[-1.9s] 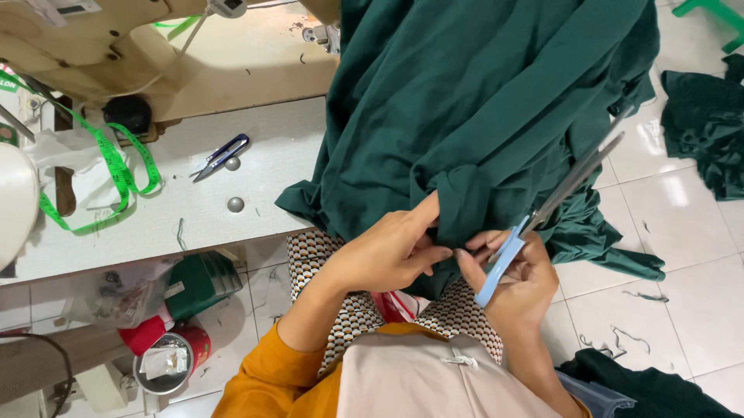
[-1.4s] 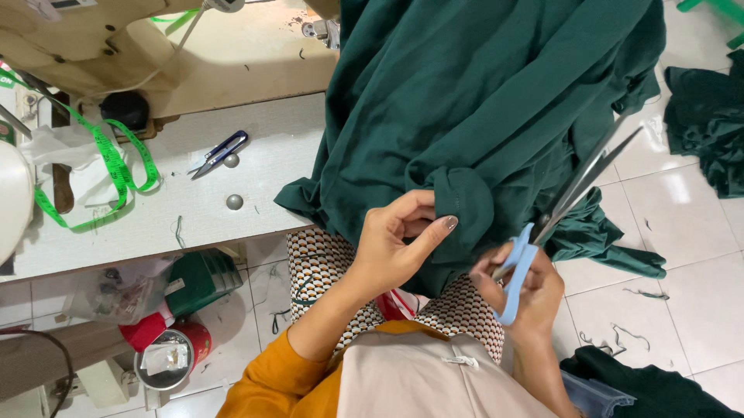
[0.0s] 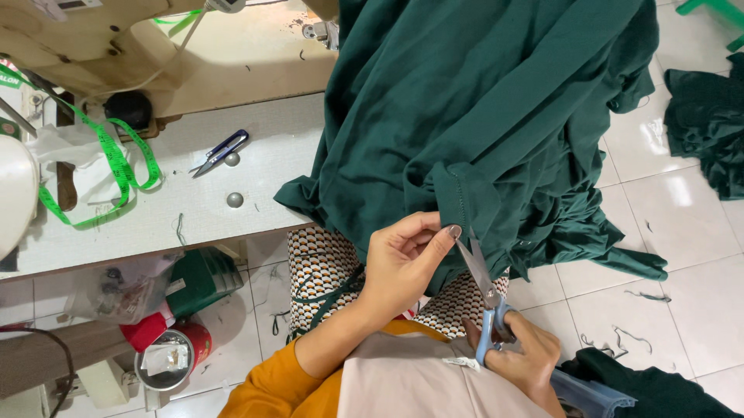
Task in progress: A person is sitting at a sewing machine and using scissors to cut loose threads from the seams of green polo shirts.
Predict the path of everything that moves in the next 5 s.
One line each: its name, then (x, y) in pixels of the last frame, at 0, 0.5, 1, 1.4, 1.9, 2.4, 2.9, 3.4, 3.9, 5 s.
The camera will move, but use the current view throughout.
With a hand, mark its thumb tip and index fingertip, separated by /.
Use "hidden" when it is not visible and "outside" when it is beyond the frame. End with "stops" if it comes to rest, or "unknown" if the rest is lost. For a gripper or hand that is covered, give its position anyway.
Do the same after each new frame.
large scissors with light blue handles: (489, 294) (487, 294) (488, 292) (486, 290) (487, 290) (484, 287) (482, 284) (479, 286) (478, 284) (473, 285)
left hand: (456, 240)/(460, 228) (457, 244)/(461, 233) (460, 246)/(464, 236) (458, 246)/(464, 236) (458, 245)/(465, 235) (456, 251)/(461, 234) stops
right hand: (469, 324)/(497, 334) (465, 323)/(494, 335) (465, 320)/(495, 342) (460, 321)/(493, 340) (467, 317)/(492, 338) (455, 319)/(490, 337) (458, 316)/(486, 327) (444, 321)/(482, 331) (445, 319)/(479, 319) (442, 322)/(480, 333)

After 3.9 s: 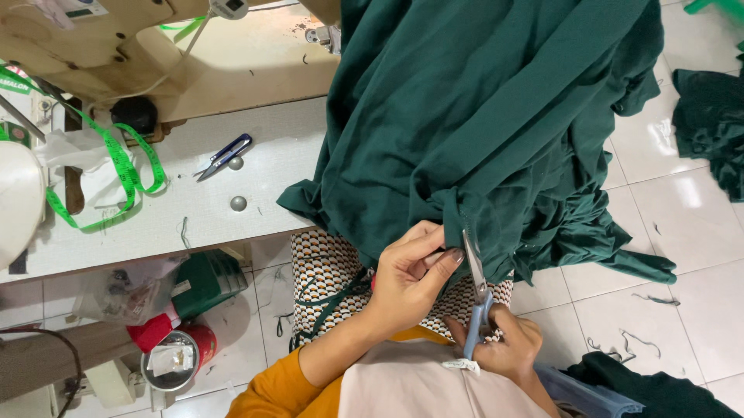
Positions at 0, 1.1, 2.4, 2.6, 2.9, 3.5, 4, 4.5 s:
large scissors with light blue handles: (481, 288) (477, 289) (516, 235) (654, 235) (657, 141) (511, 186) (524, 213) (516, 237)
dark green long-sleeved polo shirt: (489, 130) (491, 131) (486, 134) (487, 132) (487, 138) (487, 130) (485, 121) (484, 116)
left hand: (460, 262)/(468, 236) (456, 258)/(464, 235) (460, 320)/(438, 333) (456, 319)/(434, 319) (473, 318)/(486, 286) (460, 296)/(447, 289) (439, 253)/(444, 197) (426, 226)/(434, 197)
right hand: (448, 323)/(483, 323) (446, 326)/(484, 338) (472, 293)/(483, 275) (519, 248)/(546, 254) (529, 221)/(552, 210) (467, 249)/(485, 238) (445, 251)/(475, 250) (441, 263)/(465, 263)

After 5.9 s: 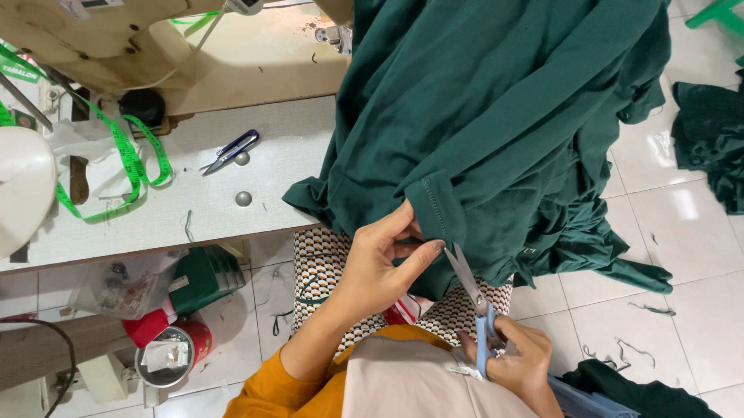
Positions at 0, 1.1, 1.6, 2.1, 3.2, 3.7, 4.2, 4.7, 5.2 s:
left hand: (440, 250)/(441, 222) (443, 253)/(429, 217) (444, 260)/(450, 255) (447, 266)/(449, 264) (447, 267)/(452, 262) (446, 266)/(440, 277) (445, 265)/(450, 255) stops
right hand: (462, 338)/(488, 339) (463, 330)/(486, 347) (449, 334)/(486, 351) (447, 334)/(482, 343) (451, 332)/(484, 338) (462, 323)/(489, 339) (453, 329)/(477, 322) (455, 330)/(488, 340) (454, 326)/(485, 341)

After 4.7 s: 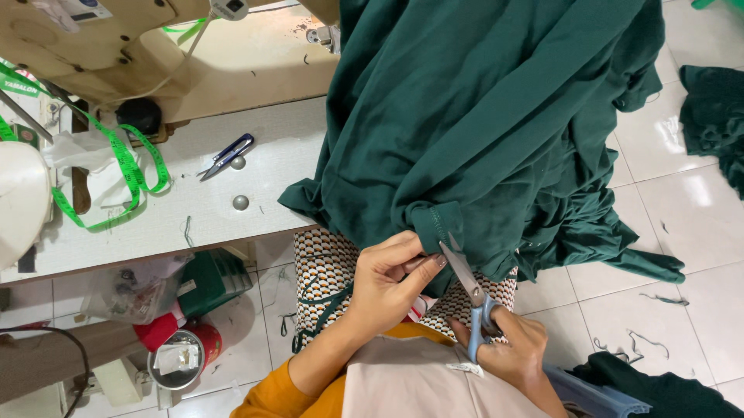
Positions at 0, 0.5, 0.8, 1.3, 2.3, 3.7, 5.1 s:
large scissors with light blue handles: (475, 291) (474, 293) (472, 293) (474, 290) (489, 293) (492, 256) (664, 261)
dark green long-sleeved polo shirt: (488, 128) (488, 126) (489, 126) (489, 126) (489, 122) (488, 121) (473, 68)
left hand: (443, 264)/(449, 255) (441, 260)/(447, 252) (444, 263)/(438, 270) (445, 263)/(409, 283) (441, 265)/(448, 259) (397, 354)/(413, 348) (160, 112)/(178, 81)
right hand: (456, 327)/(489, 336) (455, 323)/(487, 337) (448, 328)/(476, 311) (456, 318)/(481, 328) (453, 332)/(474, 330) (448, 336)/(464, 317) (577, 283)/(589, 290)

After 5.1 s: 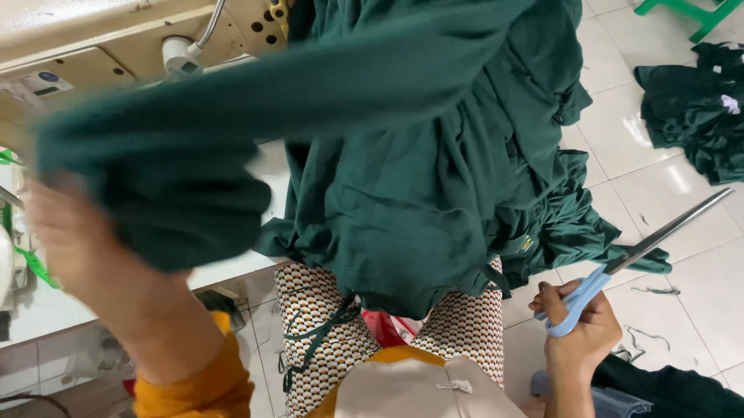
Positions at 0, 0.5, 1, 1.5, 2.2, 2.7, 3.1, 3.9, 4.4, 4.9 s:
large scissors with light blue handles: (620, 262) (633, 266) (610, 261) (594, 249) (560, 174) (614, 235) (572, 246) (542, 225) (459, 280) (451, 288)
dark green long-sleeved polo shirt: (401, 110) (429, 76) hidden hidden (408, 125) (402, 141) (386, 150) (409, 145) (385, 156) (395, 157)
left hand: (104, 186)/(122, 154) outside unknown
right hand: (545, 291)/(557, 297) (555, 293)/(566, 299) (538, 296)/(551, 300) (520, 283)/(539, 288) (495, 225)/(517, 214) (525, 260)/(547, 262) (492, 263)/(518, 260) (487, 275)/(502, 274) (451, 350)/(465, 347) (457, 354)/(466, 357)

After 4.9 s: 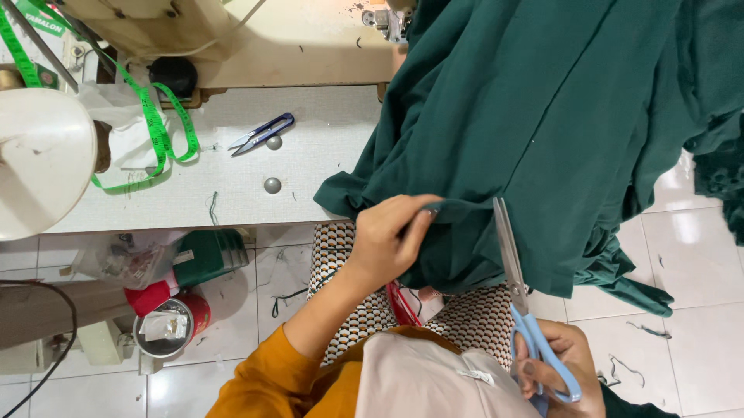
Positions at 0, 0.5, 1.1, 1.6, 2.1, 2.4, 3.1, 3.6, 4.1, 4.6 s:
large scissors with light blue handles: (517, 290) (480, 269) (472, 280) (459, 269) (454, 267) (534, 262) (533, 294) (506, 338) (506, 329) (511, 330)
left hand: (433, 218)/(443, 210) (428, 196)/(432, 186) (418, 185)/(423, 184) (414, 189)/(417, 187) (415, 194)/(418, 193) (373, 196)/(380, 219) (452, 260)/(453, 257) (449, 268)/(453, 267) (449, 271)/(452, 274) (445, 271)/(446, 274)
right hand: (513, 358)/(516, 363) (486, 339)/(489, 344) (473, 350)/(483, 354) (454, 338)/(468, 344) (446, 332)/(464, 343) (490, 327)/(503, 327) (499, 354)/(514, 351) (507, 393)/(520, 396) (511, 386)/(522, 386) (517, 393)/(532, 388)

